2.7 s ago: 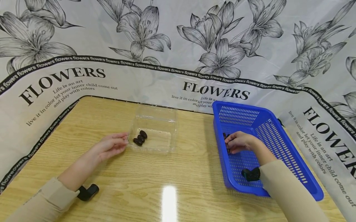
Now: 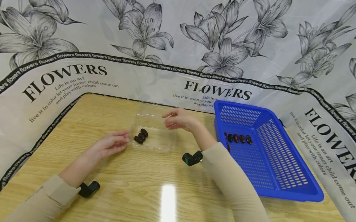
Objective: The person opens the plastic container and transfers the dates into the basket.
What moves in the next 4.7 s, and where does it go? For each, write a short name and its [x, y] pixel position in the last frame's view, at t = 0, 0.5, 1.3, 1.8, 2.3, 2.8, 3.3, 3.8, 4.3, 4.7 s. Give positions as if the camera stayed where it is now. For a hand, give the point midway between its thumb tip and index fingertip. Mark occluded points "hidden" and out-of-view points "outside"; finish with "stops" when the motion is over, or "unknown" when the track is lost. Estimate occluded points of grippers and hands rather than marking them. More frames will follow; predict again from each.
dark brown date: [145, 133] [145, 133] [144, 132] [145, 131] [148, 123] [160, 114] [186, 107] [205, 106] [218, 108] [227, 114]
right hand: [170, 120] [156, 126] [149, 129] [150, 129] [153, 121] [166, 112] [191, 104] [209, 103] [223, 106] [232, 110]

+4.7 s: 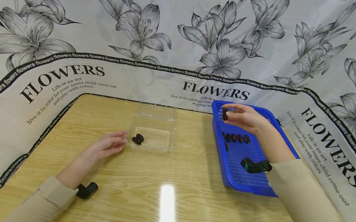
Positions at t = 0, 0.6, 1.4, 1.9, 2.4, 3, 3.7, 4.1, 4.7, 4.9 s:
dark brown date: [225, 114] [231, 125] [229, 143] [232, 147] stops
right hand: [230, 111] [236, 123] [234, 140] [235, 146] [235, 146] [234, 141] [229, 120] [212, 114] [179, 120] [167, 124]

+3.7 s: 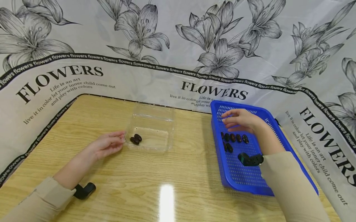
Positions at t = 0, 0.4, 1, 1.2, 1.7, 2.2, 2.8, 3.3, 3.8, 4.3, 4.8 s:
dark brown date: [138, 138] [138, 138] [138, 138] [138, 138] [138, 138] [139, 138] [139, 137] [147, 127] [164, 114] [192, 110] [216, 118]
right hand: [227, 119] [211, 113] [178, 119] [166, 124] [149, 133] [142, 136] [142, 136] [151, 126] [169, 112] [196, 107] [220, 115]

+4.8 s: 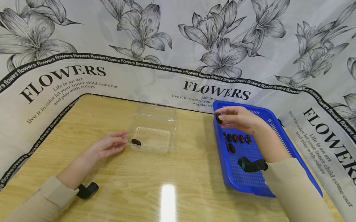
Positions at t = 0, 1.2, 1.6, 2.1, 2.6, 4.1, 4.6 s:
dark brown date: [219, 118] [232, 144] [237, 148] [238, 149] [238, 149] hidden [238, 149]
right hand: [222, 115] [236, 141] [238, 145] [242, 147] [243, 146] [185, 118] [159, 129]

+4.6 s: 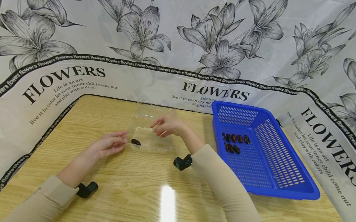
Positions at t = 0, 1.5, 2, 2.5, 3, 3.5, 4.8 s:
dark brown date: [136, 142] [135, 141] [143, 130] [168, 115] [204, 114] [232, 123] [245, 148]
right hand: [159, 130] [139, 140] [147, 130] [172, 115] [207, 111] [236, 120] [247, 147]

